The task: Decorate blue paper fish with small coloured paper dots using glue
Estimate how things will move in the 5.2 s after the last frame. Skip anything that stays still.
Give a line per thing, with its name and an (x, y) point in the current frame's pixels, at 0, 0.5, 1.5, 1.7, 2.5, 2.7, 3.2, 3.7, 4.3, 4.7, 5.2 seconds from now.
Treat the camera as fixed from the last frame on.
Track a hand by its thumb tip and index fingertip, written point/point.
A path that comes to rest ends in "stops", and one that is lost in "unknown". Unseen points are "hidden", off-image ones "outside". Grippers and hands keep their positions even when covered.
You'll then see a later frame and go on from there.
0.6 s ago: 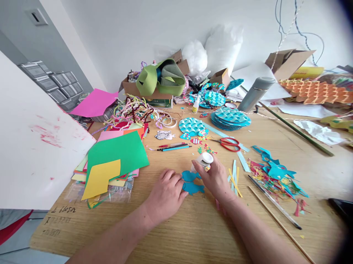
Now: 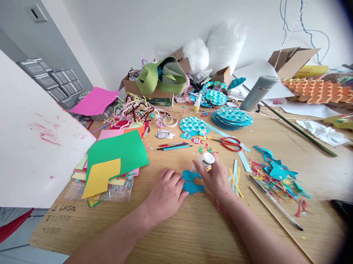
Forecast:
right hand: (195, 161)/(204, 165) (194, 162)/(204, 166) (198, 161)/(206, 164) (200, 161)/(207, 165) (195, 163)/(204, 166) (195, 163)/(204, 166) (196, 165)/(205, 168) (196, 166)/(204, 169) stops

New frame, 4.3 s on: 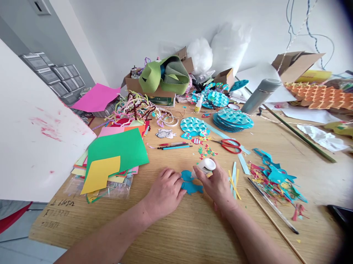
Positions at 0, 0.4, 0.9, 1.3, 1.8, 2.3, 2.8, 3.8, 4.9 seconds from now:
white glue bottle: (206, 167) (206, 167) (206, 168) (208, 167) (210, 164) (211, 165) (211, 165) (262, 155) (227, 149)
right hand: (195, 167)/(204, 172) (195, 168)/(204, 171) (195, 169)/(204, 172) (197, 166)/(205, 170) (198, 164)/(207, 167) (199, 164)/(208, 168) (199, 165)/(208, 169) (260, 149)/(257, 153) (237, 147)/(240, 146)

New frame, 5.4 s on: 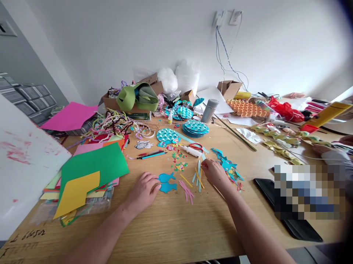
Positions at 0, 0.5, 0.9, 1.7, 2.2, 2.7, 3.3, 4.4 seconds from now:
yellow paper strip: (186, 180) (186, 180) (186, 180) (186, 180) (186, 180) (187, 180) (195, 193) hidden
left hand: (159, 184)/(162, 184) (153, 176)/(156, 178) (152, 176)/(155, 175) (153, 168)/(154, 166) (160, 170)/(165, 165) (178, 187)/(187, 183) (189, 194)/(195, 191) (164, 165)/(166, 165)
right hand: (204, 167)/(202, 167) (200, 177)/(202, 180) (203, 178)/(202, 181) (190, 178)/(189, 178) (197, 177)/(190, 178) (204, 190)/(191, 185) (206, 196)/(194, 193) unknown

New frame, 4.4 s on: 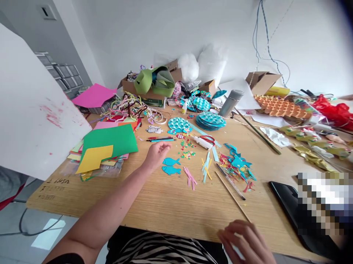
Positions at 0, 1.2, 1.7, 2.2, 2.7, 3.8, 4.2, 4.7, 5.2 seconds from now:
blue paper fish: (170, 162) (170, 162) (170, 162) (170, 162) (170, 162) (170, 162) (170, 162) (166, 161) (166, 156)
yellow paper strip: hidden (174, 151) (182, 147) (180, 146) (181, 146) (178, 146) (176, 147) (173, 149) (176, 146)
left hand: (170, 147)/(173, 148) (174, 148)/(173, 153) (167, 150)/(165, 151) (167, 157)/(166, 152) (161, 159)/(164, 153) (160, 163)/(165, 156) (158, 164)/(168, 156) (159, 164)/(165, 158) (161, 163)/(164, 154)

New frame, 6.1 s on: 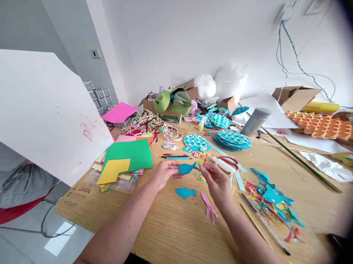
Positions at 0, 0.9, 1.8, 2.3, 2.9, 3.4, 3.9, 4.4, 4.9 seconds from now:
yellow paper strip: (200, 163) (184, 174) stops
left hand: (184, 171)/(182, 166) (183, 171)/(183, 167) (186, 173)/(185, 169) (187, 173)/(186, 171) (185, 173)/(184, 172) stops
right hand: (200, 168)/(200, 171) (185, 178)/(184, 185) (185, 179)/(185, 185) (185, 179)/(185, 186) (185, 179)/(185, 186) (185, 179)/(185, 186) (184, 179)/(186, 187) stops

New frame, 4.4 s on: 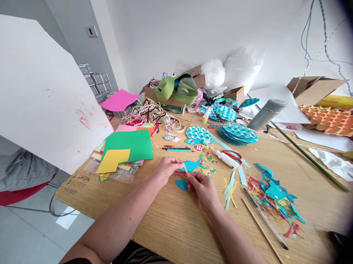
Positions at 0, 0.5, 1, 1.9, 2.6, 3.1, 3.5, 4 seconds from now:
yellow paper strip: (186, 169) (187, 169) (187, 169) (187, 169) (190, 174) (189, 171) (188, 176) (187, 177)
left hand: (188, 165)/(185, 165) (189, 167)/(186, 166) (189, 167)/(186, 166) (190, 167)/(186, 166) (191, 169)/(187, 170) (193, 172)/(189, 173) (192, 175)/(188, 176) (192, 175)/(188, 176)
right hand: (186, 172)/(186, 180) (187, 171)/(188, 181) (188, 171)/(188, 180) (189, 170)/(189, 180) (194, 168)/(190, 176) (189, 171)/(193, 180) (190, 174)/(195, 181) (190, 175)/(194, 182)

